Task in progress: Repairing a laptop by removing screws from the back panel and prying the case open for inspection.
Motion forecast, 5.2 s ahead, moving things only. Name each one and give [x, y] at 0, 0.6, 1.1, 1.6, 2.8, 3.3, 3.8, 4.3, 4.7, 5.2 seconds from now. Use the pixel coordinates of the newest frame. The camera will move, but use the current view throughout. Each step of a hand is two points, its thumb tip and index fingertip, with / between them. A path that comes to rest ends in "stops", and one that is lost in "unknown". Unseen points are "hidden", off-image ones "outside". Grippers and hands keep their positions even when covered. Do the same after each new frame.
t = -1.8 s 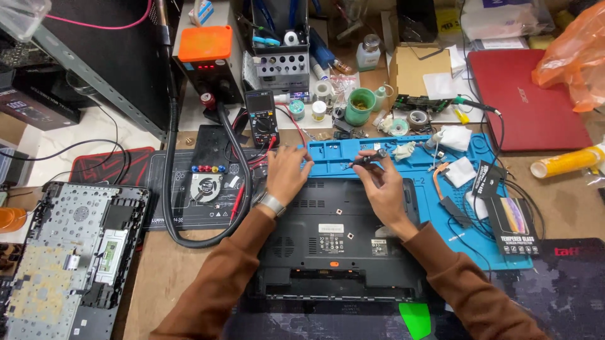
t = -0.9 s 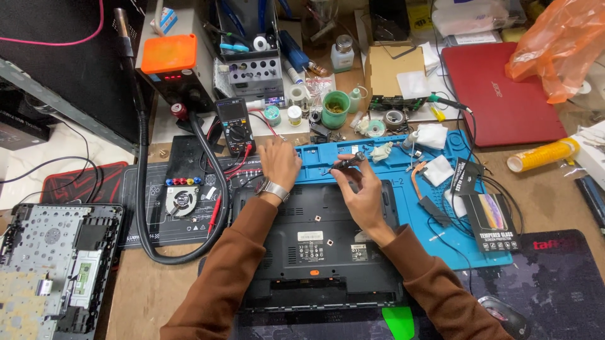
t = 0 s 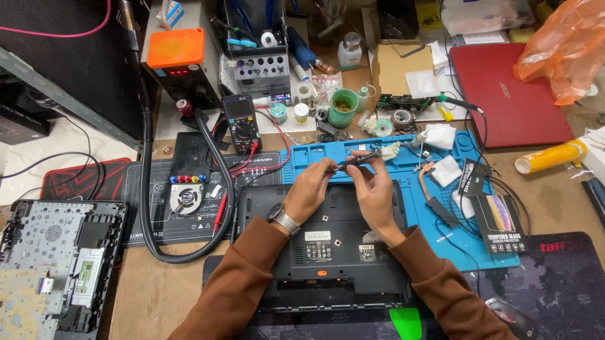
black precision screwdriver: [358, 159] [355, 164] [362, 160] [371, 161] [407, 209] stops
left hand: [331, 175]/[337, 170] [330, 175]/[337, 168] [282, 144]/[297, 141] [314, 161]/[321, 161] [389, 219]/[391, 207] stops
right hand: [351, 166]/[352, 151] [343, 169]/[348, 156] [350, 167]/[352, 155] [360, 171]/[386, 141] [398, 216]/[422, 200] [406, 205]/[423, 202] [413, 207]/[422, 201] [411, 204]/[417, 199] [406, 207]/[421, 204] [408, 204]/[413, 199]

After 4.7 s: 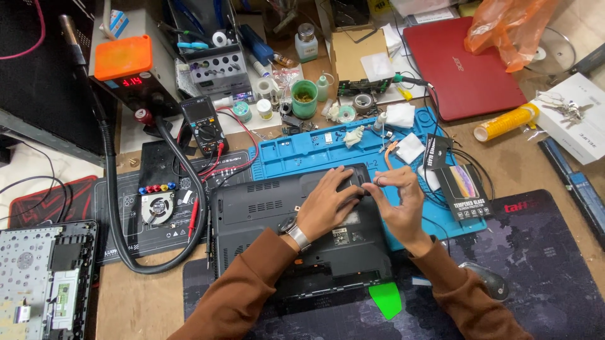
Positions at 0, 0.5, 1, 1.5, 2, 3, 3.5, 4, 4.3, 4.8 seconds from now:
black precision screwdriver: [370, 187] [367, 185] [367, 178] [344, 162] [337, 162] [337, 162] [323, 158] [305, 162] [306, 161] [305, 169]
left hand: [358, 202]/[362, 193] [357, 201]/[361, 191] [357, 201]/[359, 190] [294, 157]/[293, 153] [274, 151]/[270, 150] [270, 150]/[270, 143] [282, 182]/[280, 175] [282, 179]/[279, 173] [282, 181]/[280, 175] [266, 173]/[274, 164]
right hand: [369, 185]/[382, 180] [371, 182]/[374, 176] [366, 188]/[379, 161] [335, 170]/[338, 155] [326, 172]/[329, 157] [325, 172]/[328, 158] [316, 165]/[319, 152] [299, 168]/[300, 154] [299, 166]/[302, 155] [303, 178]/[316, 144]

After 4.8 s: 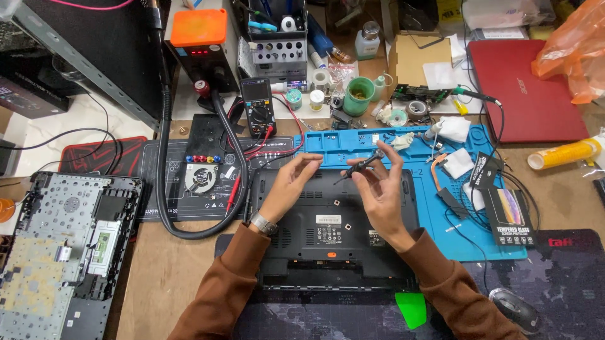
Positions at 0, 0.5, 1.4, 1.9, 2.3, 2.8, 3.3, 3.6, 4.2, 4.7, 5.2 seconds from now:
black precision screwdriver: [360, 165] [341, 192] [347, 192] [348, 192] [344, 193] [350, 193] [343, 194] [339, 191] [339, 188] [350, 177] [372, 167]
left hand: [318, 162]/[324, 156] [333, 202]/[333, 178] [333, 203]/[332, 178] [333, 202]/[332, 179] [333, 203]/[332, 178] [335, 203]/[333, 178] [334, 203]/[332, 179] [332, 204]/[332, 180] [323, 195]/[331, 180] [317, 195]/[332, 180] [323, 168]/[324, 161]
right hand: [356, 174]/[377, 142] [339, 201]/[344, 180] [337, 196]/[350, 189] [342, 194]/[352, 185] [347, 190]/[350, 183] [341, 194]/[353, 188] [340, 194]/[343, 189] [332, 198]/[341, 183] [335, 194]/[343, 171] [341, 186]/[346, 169] [366, 169]/[374, 155]

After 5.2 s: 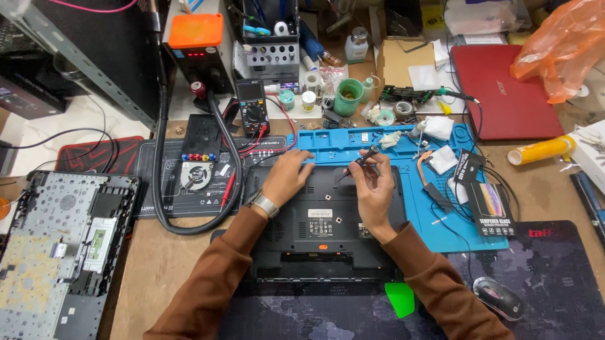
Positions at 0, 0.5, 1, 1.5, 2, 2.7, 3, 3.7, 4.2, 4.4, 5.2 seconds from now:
black precision screwdriver: [359, 161] [345, 167] [421, 171] [412, 184] [427, 178] [415, 177] [418, 179] [426, 176] [418, 184] stops
left hand: [313, 165]/[315, 159] [310, 141]/[309, 136] [311, 142]/[309, 139] [355, 174]/[360, 170] [382, 189]/[391, 175] [383, 187]/[396, 174] [385, 187]/[398, 175] [400, 196]/[407, 163] [401, 212]/[401, 191] stops
right hand: [353, 163]/[360, 150] [338, 172]/[343, 160] [414, 178]/[416, 167] [407, 188]/[408, 180] [418, 180]/[423, 172] [411, 182]/[415, 171] [413, 182]/[419, 171] [419, 184]/[449, 165] [414, 190]/[429, 173] [407, 189]/[430, 178] [413, 184]/[429, 181]

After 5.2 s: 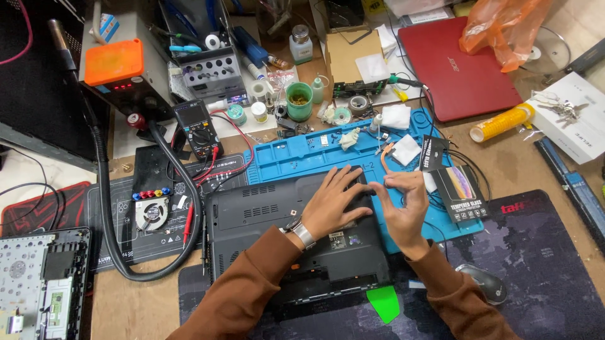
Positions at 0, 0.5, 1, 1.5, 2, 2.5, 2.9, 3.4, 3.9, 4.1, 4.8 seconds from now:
black laptop: [295, 235] [295, 235] [295, 235] [295, 235] [295, 235] [295, 235] [295, 235] [295, 235] [295, 240] [295, 241] [280, 263]
black precision screwdriver: [378, 187] [380, 185] [380, 184] [377, 182] [373, 179] [377, 181] [384, 177] [300, 179] [280, 179] [276, 173] [333, 217]
left hand: [371, 212]/[368, 189] [372, 212]/[369, 189] [370, 211]/[368, 188] [370, 212]/[367, 189] [370, 212]/[365, 189] [370, 212]/[366, 189] [356, 221]/[360, 196] [300, 267]/[312, 268] [286, 300]/[295, 303] [282, 297]/[303, 304] [209, 267]/[213, 273]
right hand: [375, 184]/[389, 179] [377, 182]/[390, 177] [374, 182]/[387, 177] [378, 181]/[387, 173] [368, 182]/[377, 167] [369, 188]/[385, 166] [370, 185]/[387, 168] [300, 189]/[313, 187] [271, 204]/[293, 191] [263, 211]/[286, 188] [317, 235]/[332, 234]

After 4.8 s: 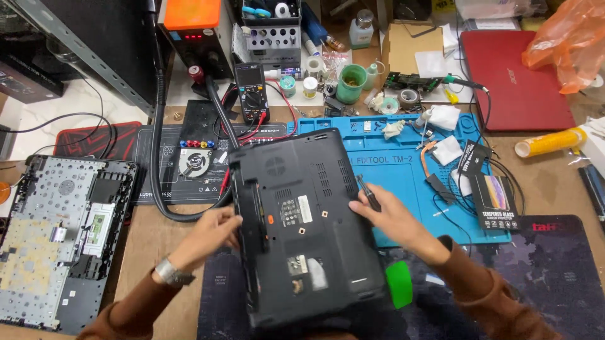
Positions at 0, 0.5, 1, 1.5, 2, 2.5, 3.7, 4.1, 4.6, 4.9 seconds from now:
black laptop: [307, 229] [323, 215] [336, 211] [337, 206] stops
black precision screwdriver: [369, 195] [362, 269] [367, 266] [361, 232] [336, 118] [321, 112] [334, 109] [332, 106] [324, 107] [317, 111]
left hand: [242, 219]/[243, 226] [310, 150]/[305, 155] [334, 135]/[333, 151] [316, 117]/[320, 127] [296, 121]/[300, 120] [299, 122]/[304, 123] [301, 126]/[304, 125] [306, 123]/[305, 122] [287, 124]/[289, 122] [289, 125]/[290, 125]
right hand: [350, 208]/[364, 210] [338, 275]/[358, 281] [346, 270]/[362, 277] [360, 220]/[353, 235] [326, 123]/[327, 113] [314, 118]/[314, 108] [329, 114]/[328, 105] [329, 111]/[330, 100] [316, 112]/[320, 100] [308, 118]/[310, 105]

